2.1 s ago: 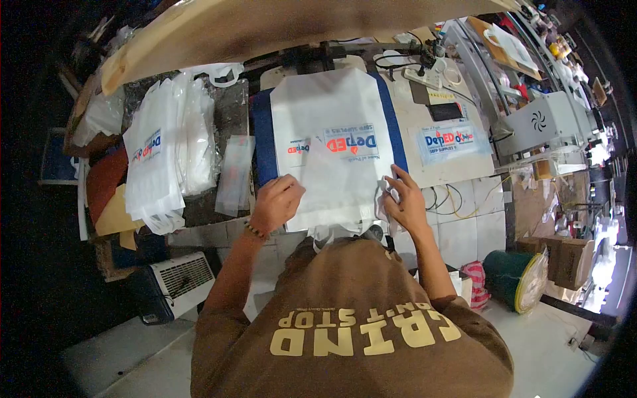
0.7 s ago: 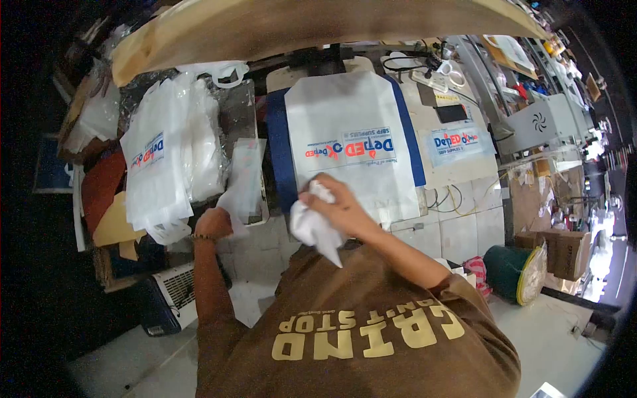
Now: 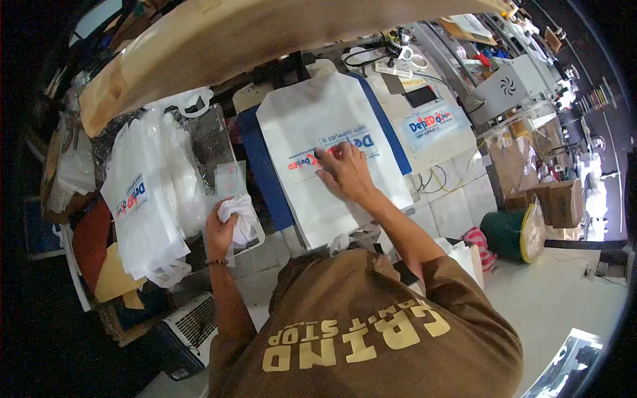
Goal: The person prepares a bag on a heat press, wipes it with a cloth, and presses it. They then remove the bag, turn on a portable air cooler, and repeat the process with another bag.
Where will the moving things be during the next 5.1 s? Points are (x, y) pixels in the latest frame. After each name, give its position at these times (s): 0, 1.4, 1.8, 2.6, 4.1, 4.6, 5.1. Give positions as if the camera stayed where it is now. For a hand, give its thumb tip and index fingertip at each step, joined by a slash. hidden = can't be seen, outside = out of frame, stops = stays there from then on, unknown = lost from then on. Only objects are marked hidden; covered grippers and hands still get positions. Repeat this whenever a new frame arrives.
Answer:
white printed tote bag: (330, 159) (489, 203) (499, 287) (471, 256) stops
white printed tote bag: (137, 199) (137, 199) (137, 199) (137, 199) (201, 196) (325, 182) (317, 159)
crumpled white cloth: (239, 214) (251, 176) (305, 188) (306, 225) hidden (221, 178) (221, 178)
clear transfer film: hidden hidden hidden hidden hidden (312, 187) (334, 158)
left hand: (235, 212)/(233, 197) (281, 172)/(270, 164) (345, 193)/(327, 178) (327, 223)/(318, 210) (187, 244)/(175, 237) (259, 186)/(233, 168) (277, 161)/(256, 148)
right hand: (323, 171)/(321, 149) (487, 234)/(485, 232) (462, 296)/(460, 296) (424, 287)/(421, 293) (196, 208)/(202, 202) (375, 157)/(354, 166) (396, 190)/(406, 172)

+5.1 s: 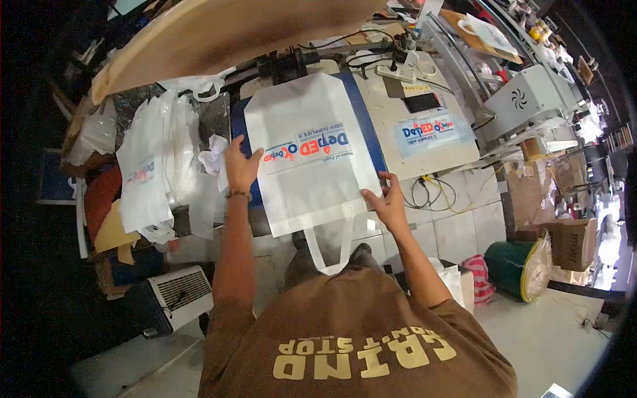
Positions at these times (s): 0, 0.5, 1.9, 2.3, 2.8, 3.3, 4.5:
heat press upper platen with handle: (234, 35) (259, 24) (329, 149) (308, 147) (305, 145) (308, 145) (310, 149)
right hand: (364, 189)/(379, 173) (360, 189)/(376, 172) (318, 237)/(314, 203) (301, 245)/(317, 236) (286, 254)/(314, 243) (288, 264)/(318, 245) (290, 270)/(316, 243)

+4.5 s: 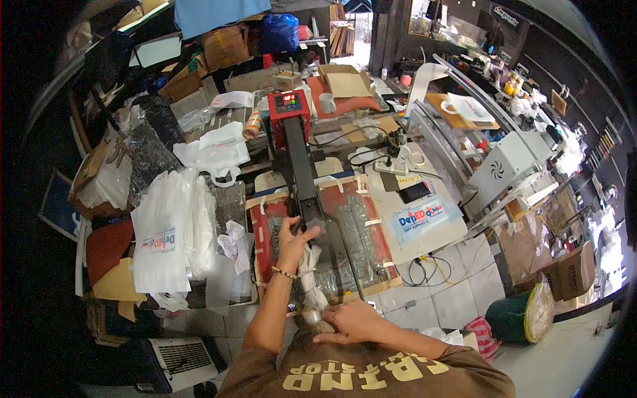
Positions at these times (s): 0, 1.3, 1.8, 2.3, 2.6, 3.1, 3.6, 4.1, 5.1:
white printed tote bag: hidden (321, 245) (321, 245) (321, 245) (321, 245) (305, 254) (296, 265) (313, 257) (319, 241)
crumpled white cloth: (235, 244) (235, 244) (235, 244) (235, 244) (235, 244) hidden hidden hidden (287, 271)
heat press upper platen with handle: (321, 242) hidden (300, 161) (278, 142) stops

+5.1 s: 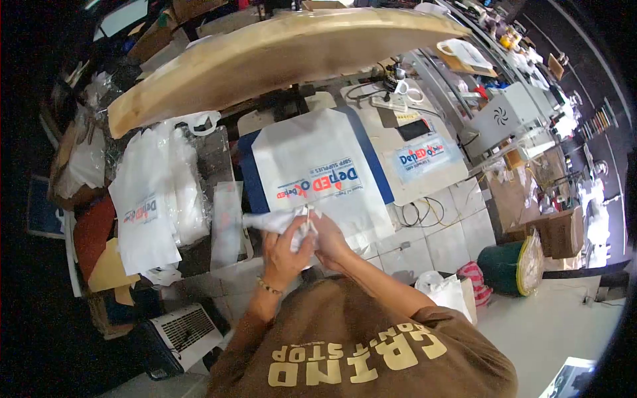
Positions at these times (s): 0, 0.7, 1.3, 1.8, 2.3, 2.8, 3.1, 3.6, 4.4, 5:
crumpled white cloth: (289, 224) (344, 188) (330, 197) (361, 178) (242, 185) (224, 189) stops
left hand: (306, 233)/(300, 208) (328, 177)/(338, 165) (320, 200)/(323, 193) (354, 167)/(357, 163) (240, 178)/(240, 174) (252, 182)/(249, 178) (280, 188)/(274, 180) (297, 202)/(299, 199) (362, 187)/(360, 183) (345, 171)/(341, 171)
right hand: (314, 206)/(298, 207) (369, 197)/(377, 173) (364, 202)/(374, 175) stops

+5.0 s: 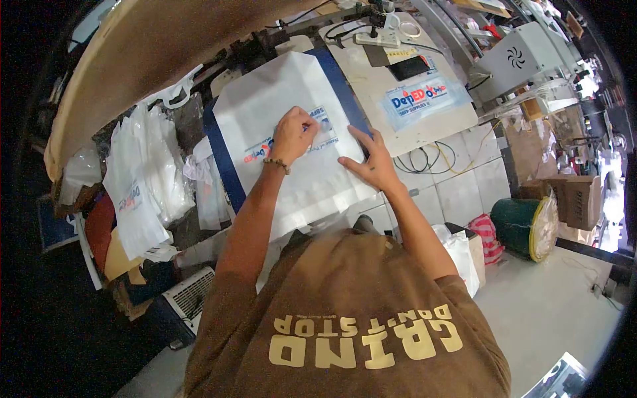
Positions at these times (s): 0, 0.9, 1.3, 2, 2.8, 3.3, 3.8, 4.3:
white printed tote bag: (289, 142) (289, 142) (289, 142) (289, 142) (285, 143) (339, 158) (473, 274) (441, 277)
clear transfer film: (294, 139) (297, 135) (300, 131) (285, 120) (206, 107) (210, 201) stops
left hand: (316, 123)/(312, 123) (294, 105)/(293, 105) (288, 99)/(287, 99) (269, 92)/(268, 92) (181, 111)/(183, 110) (233, 238)/(232, 234) (267, 247)/(261, 242) (259, 255)/(250, 249)
right hand: (342, 160)/(353, 126) (342, 160)/(352, 125) (342, 160)/(352, 126) (342, 160)/(352, 126) (346, 159)/(361, 128) (385, 167)/(390, 151) (456, 295)/(458, 296) (415, 282)/(410, 282)

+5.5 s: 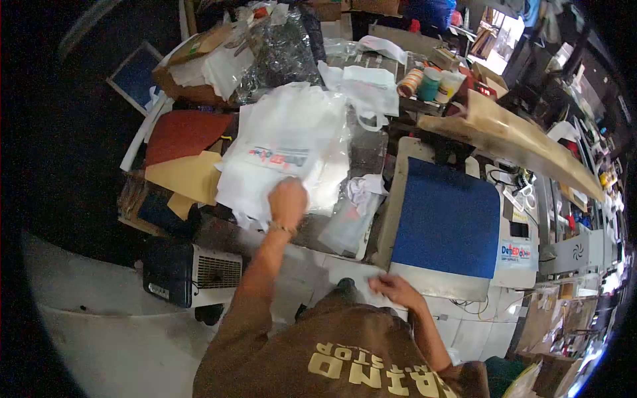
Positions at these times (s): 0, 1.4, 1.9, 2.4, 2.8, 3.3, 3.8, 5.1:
white printed tote bag: (277, 154) (462, 241) (469, 243) (467, 246) hidden hidden hidden hidden
white printed tote bag: hidden (285, 151) (285, 151) (285, 151) (285, 151) (285, 151) (277, 143) (254, 116)
heat press upper platen with handle: (518, 139) (518, 139) (493, 125) (484, 173) (459, 243) (452, 242) (443, 234) (447, 227)
left hand: (304, 188)/(301, 189) (426, 226)/(418, 218) unknown
right hand: (371, 281)/(367, 279) (479, 281)/(490, 268) (481, 280)/(485, 274) (501, 284)/(502, 283) (509, 328)/(518, 309) (482, 307)/(472, 297) (467, 297)/(470, 295) (309, 155)/(320, 157)

